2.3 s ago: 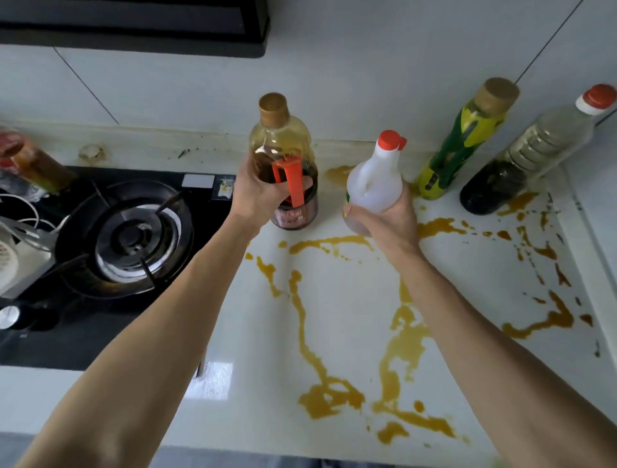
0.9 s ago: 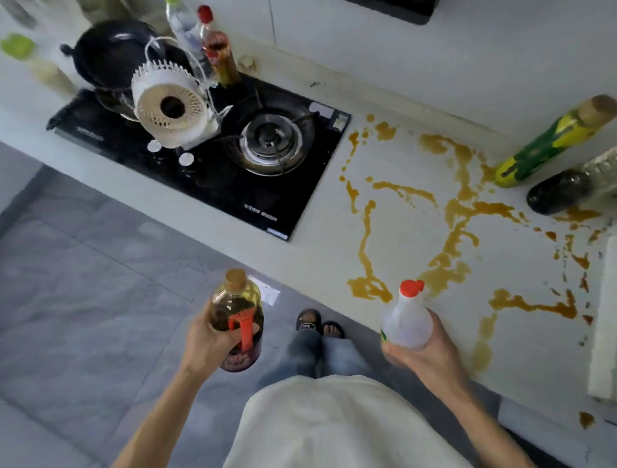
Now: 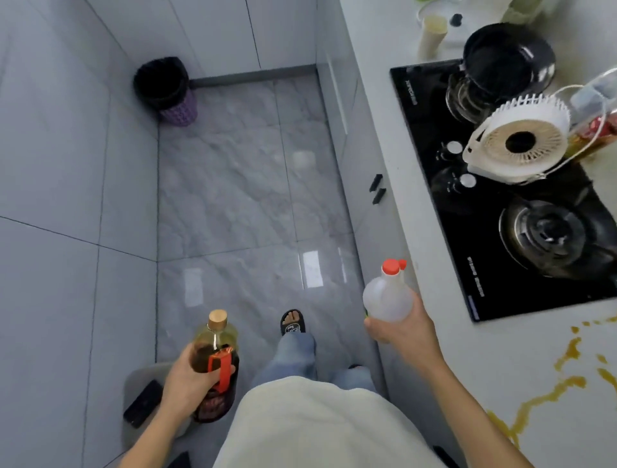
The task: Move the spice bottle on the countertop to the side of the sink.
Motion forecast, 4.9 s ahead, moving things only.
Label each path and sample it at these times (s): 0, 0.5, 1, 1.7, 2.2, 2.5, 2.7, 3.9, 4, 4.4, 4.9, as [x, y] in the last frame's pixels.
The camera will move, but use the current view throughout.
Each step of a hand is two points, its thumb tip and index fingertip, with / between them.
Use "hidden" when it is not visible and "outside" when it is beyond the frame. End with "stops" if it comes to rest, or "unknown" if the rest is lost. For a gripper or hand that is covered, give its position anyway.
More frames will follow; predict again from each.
gold-capped bottle with red handle: [216, 369] [207, 244] [194, 200] [172, 108] [197, 26] [189, 17] [181, 8] outside outside outside outside
white bottle with red flip cap: [388, 294] [365, 257] [332, 146] [298, 66] [314, 43] outside outside outside outside outside outside
left hand: [235, 369]/[216, 348] [222, 245]/[204, 228] [210, 196]/[193, 180] [183, 105]/[170, 91] [208, 22]/[197, 9] [198, 7]/[187, 5] outside outside outside outside outside
right hand: [371, 324]/[388, 298] [348, 278]/[363, 266] [321, 166]/[333, 157] [286, 81]/[300, 75] [299, 53]/[314, 55] outside outside outside outside outside outside

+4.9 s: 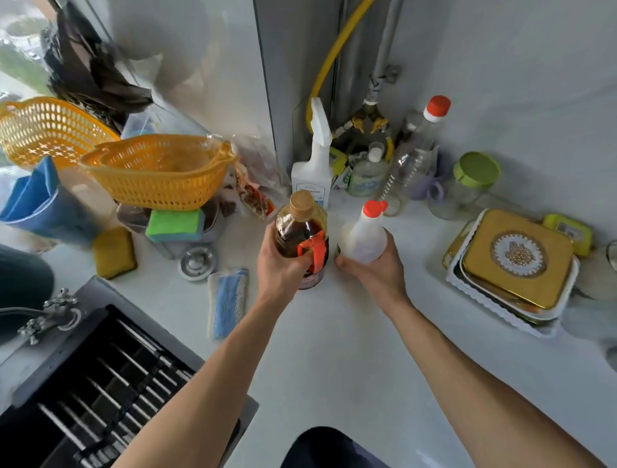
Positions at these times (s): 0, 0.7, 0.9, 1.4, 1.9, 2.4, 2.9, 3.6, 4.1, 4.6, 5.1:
left hand: [316, 256]/[297, 225] [295, 316]/[279, 293] [292, 418]/[295, 403] outside outside outside outside outside outside outside unknown
right hand: [337, 261]/[362, 228] [376, 320]/[397, 292] [403, 402]/[400, 387] outside outside outside outside outside unknown

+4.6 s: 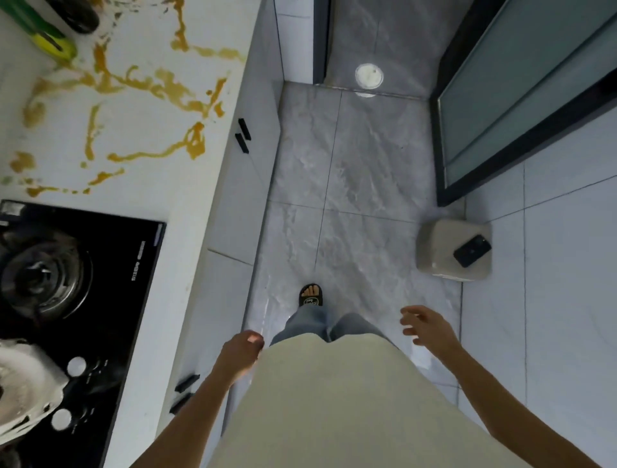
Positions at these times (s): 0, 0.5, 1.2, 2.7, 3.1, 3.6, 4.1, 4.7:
green and yellow bottle: [40, 31] [40, 31] [40, 31] [40, 31] [40, 31] [16, 28] [18, 17] [159, 79]
clear red-capped bottle of dark sauce: [75, 12] [75, 12] [75, 12] [75, 12] [75, 12] [48, 2] outside [181, 1]
left hand: [255, 341]/[261, 345] [301, 207]/[303, 210] [282, 227]/[289, 226] [132, 43]/[131, 39] [43, 2]/[22, 20] outside/[8, 10] outside [169, 39]/[148, 55]
right hand: [406, 318]/[402, 315] [441, 254]/[436, 257] [343, 83]/[339, 82] outside outside outside outside outside

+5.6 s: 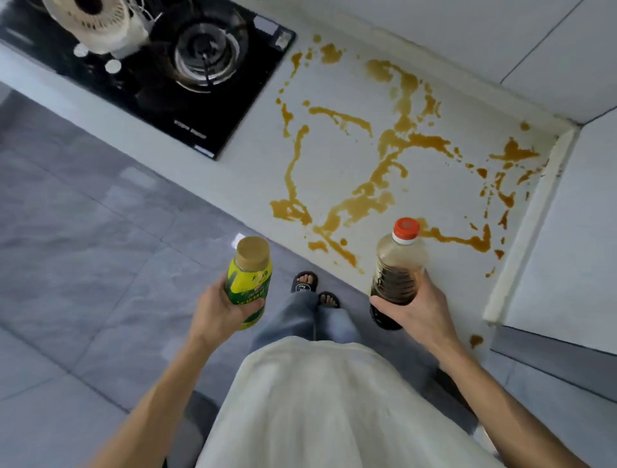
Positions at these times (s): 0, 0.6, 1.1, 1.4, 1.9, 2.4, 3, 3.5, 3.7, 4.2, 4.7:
green and yellow bottle: [249, 281] [132, 413] [8, 347] outside outside outside outside outside outside outside outside
clear red-capped bottle of dark sauce: [397, 274] [201, 242] [155, 236] [102, 200] outside outside outside outside outside outside outside
left hand: [261, 304]/[244, 284] [163, 414]/[143, 413] [52, 341]/[23, 346] [16, 314]/outside outside outside outside outside outside outside outside
right hand: [371, 301]/[396, 270] [189, 280]/[198, 236] [142, 269]/[146, 230] [92, 230]/[89, 196] outside outside outside outside outside outside outside

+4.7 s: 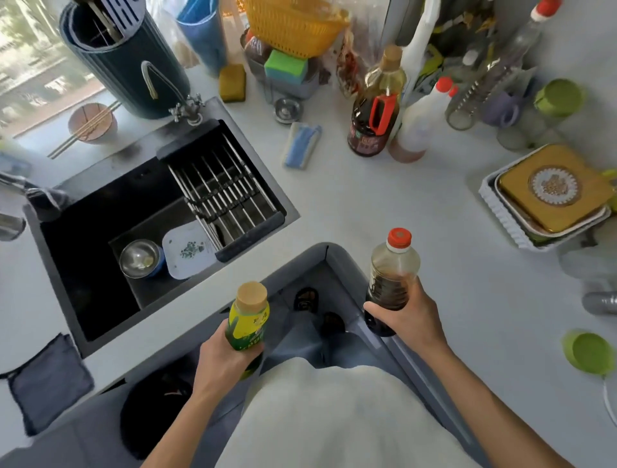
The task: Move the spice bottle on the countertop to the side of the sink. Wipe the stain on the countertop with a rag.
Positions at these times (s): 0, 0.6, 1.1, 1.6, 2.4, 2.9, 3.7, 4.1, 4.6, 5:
green and yellow bottle: [248, 323] [330, 183] [351, 168] [361, 167] stops
clear red-capped bottle of dark sauce: [391, 281] [410, 196] [416, 170] [414, 175] [414, 175] [414, 175] hidden hidden hidden hidden
dark gray rag: [50, 383] [50, 383] [50, 383] [50, 383] [50, 383] [50, 383] [50, 383] [50, 383] [50, 383] [42, 371]
left hand: [263, 347]/[249, 330] [338, 197]/[328, 177] [369, 175]/[356, 153] [328, 208]/[321, 189] [256, 317]/[261, 313] [249, 456]/[251, 454] outside outside [12, 414]/outside [26, 412]/outside
right hand: [364, 306]/[390, 277] [374, 201]/[410, 188] [383, 169]/[419, 158] [384, 212]/[410, 196] [367, 317]/[363, 312] [288, 306]/[283, 306] [203, 359]/[201, 357] [54, 398]/[34, 375] [43, 411]/[28, 387] [36, 389]/[42, 387]

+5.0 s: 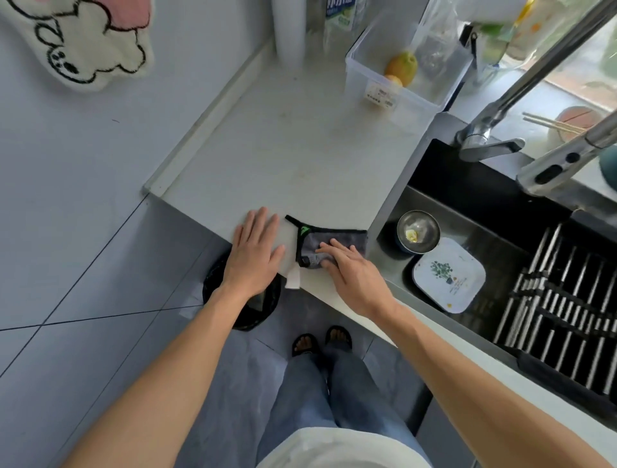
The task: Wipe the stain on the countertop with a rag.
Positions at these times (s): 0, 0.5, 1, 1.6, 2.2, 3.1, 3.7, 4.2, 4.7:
dark gray rag: [331, 246] [376, 320] [399, 384] outside outside outside outside outside outside
left hand: [279, 245]/[272, 214] [263, 320]/[270, 313] [242, 445]/[248, 431] outside outside outside outside outside outside
right hand: [326, 261]/[317, 256] [380, 317]/[374, 313] [413, 385]/[421, 391] outside outside outside outside outside outside

